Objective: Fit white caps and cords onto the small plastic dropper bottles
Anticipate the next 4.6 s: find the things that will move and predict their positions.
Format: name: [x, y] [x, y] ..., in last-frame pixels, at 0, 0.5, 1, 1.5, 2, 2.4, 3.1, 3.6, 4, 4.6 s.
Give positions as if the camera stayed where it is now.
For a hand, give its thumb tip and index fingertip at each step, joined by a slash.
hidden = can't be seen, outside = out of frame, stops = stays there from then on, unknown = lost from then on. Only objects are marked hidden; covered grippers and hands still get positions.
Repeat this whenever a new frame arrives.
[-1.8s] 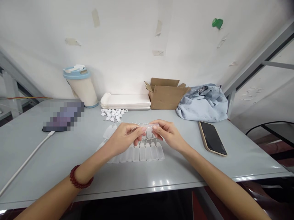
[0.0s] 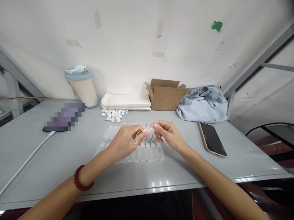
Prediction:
small translucent dropper bottle: [151, 130] [165, 112] [166, 118] stops
white pointed cap: [145, 130] [160, 110] [162, 116] stops
small translucent dropper bottle: hidden [158, 131] [158, 131] [159, 131] [162, 126] [151, 129] [152, 132] stops
white pointed cap: hidden hidden [117, 118] [116, 119] [122, 116] [139, 127] [144, 130] [145, 130] stops
left hand: [149, 132]/[143, 142] [112, 116]/[117, 116] [118, 119]/[120, 119] [117, 118]/[117, 119] [124, 118]/[122, 116] [142, 127]/[142, 128] [145, 130]/[147, 131] [147, 130]/[145, 139] [147, 132]/[146, 139] [147, 135]/[147, 138]
right hand: [154, 124]/[152, 131] [165, 113]/[164, 110] [165, 117]/[163, 116] [159, 128]/[163, 131] [159, 124]/[162, 127] [151, 128]/[149, 131] stops

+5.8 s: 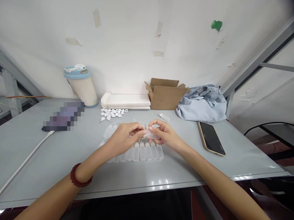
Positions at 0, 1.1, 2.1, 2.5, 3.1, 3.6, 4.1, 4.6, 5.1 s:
small translucent dropper bottle: [152, 134] [152, 133] [150, 130] [152, 129] [150, 130] [151, 129] [160, 115] [165, 117] hidden
white pointed cap: [145, 133] [145, 131] [143, 129] [144, 129] [144, 129] [145, 129] [155, 113] [160, 117] hidden
white pointed cap: hidden hidden hidden hidden hidden hidden hidden [105, 117] [112, 115]
left hand: [146, 131]/[145, 136] [149, 131]/[144, 139] [147, 130]/[142, 138] [147, 127]/[143, 135] [147, 129]/[140, 141] [146, 128]/[143, 137] [111, 114]/[109, 115] [105, 118]/[106, 117] [113, 118]/[112, 114]
right hand: [149, 127]/[150, 129] [150, 125]/[151, 129] [149, 129]/[148, 132] [147, 133]/[147, 129] [151, 130]/[148, 135] [151, 129]/[150, 135] [160, 118]/[158, 115] [163, 120]/[161, 118] [160, 121]/[159, 121]

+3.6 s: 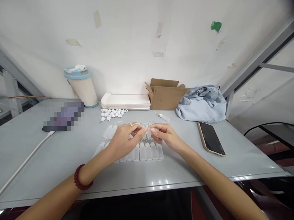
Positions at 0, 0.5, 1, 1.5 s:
small translucent dropper bottle: [150, 130] [160, 115] [164, 117] hidden
white pointed cap: [145, 130] [155, 114] [160, 117] hidden
white pointed cap: hidden hidden [105, 117] [112, 116]
left hand: [146, 128]/[143, 137] [110, 115]/[108, 115] [105, 119]/[105, 117] [113, 118]/[112, 114]
right hand: [151, 129]/[150, 136] [160, 118]/[157, 115] [163, 120]/[161, 118] [160, 121]/[159, 121]

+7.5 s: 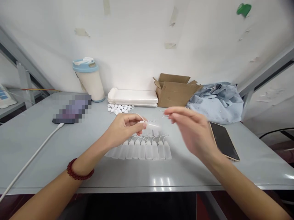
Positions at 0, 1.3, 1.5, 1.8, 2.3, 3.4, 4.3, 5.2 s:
white pointed cap: [142, 123] [143, 125] [143, 124] [143, 124] [145, 125] [144, 120] [146, 126] [147, 126]
left hand: [147, 124]/[146, 129] [150, 126]/[151, 129] [150, 126]/[149, 133] [148, 126]/[145, 136] [151, 127]/[148, 135] [151, 122]/[147, 121] [151, 122]/[145, 136] [151, 125]/[146, 136]
right hand: [169, 115]/[164, 112] [161, 122]/[157, 119] [161, 122]/[157, 118] [161, 124]/[156, 119] [163, 124]/[158, 117] [157, 126]/[155, 122] [160, 124]/[157, 124] [157, 129]/[154, 123]

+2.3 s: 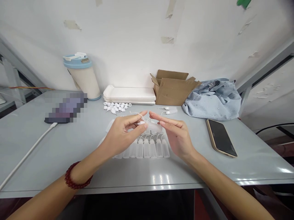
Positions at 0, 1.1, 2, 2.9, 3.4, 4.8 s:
small translucent dropper bottle: [152, 125] [153, 120] [151, 124] [153, 124] [156, 116] [156, 123]
white pointed cap: [142, 123] [141, 118] [143, 124] [144, 124] [147, 117] [147, 124]
left hand: [148, 125]/[145, 133] [148, 120]/[144, 119] [148, 120]/[142, 135] [148, 123]/[143, 134] [150, 115]/[145, 128] [146, 124]/[148, 129]
right hand: [160, 122]/[154, 115] [154, 124]/[152, 120] [157, 122]/[155, 122] [154, 127]/[151, 121] [158, 117]/[154, 116] [158, 123]/[156, 129]

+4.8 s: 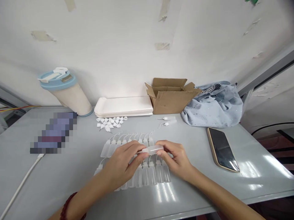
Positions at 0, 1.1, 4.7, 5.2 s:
small translucent dropper bottle: [155, 149] [170, 126] [169, 130] [169, 130]
white pointed cap: [145, 150] [164, 126] stops
white pointed cap: hidden [102, 126] [107, 138] [107, 138]
left hand: [144, 153]/[146, 156] [101, 127]/[104, 125] unknown
right hand: [157, 150]/[155, 154] [172, 127]/[171, 126] [152, 143]/[150, 137] [152, 144]/[150, 138]

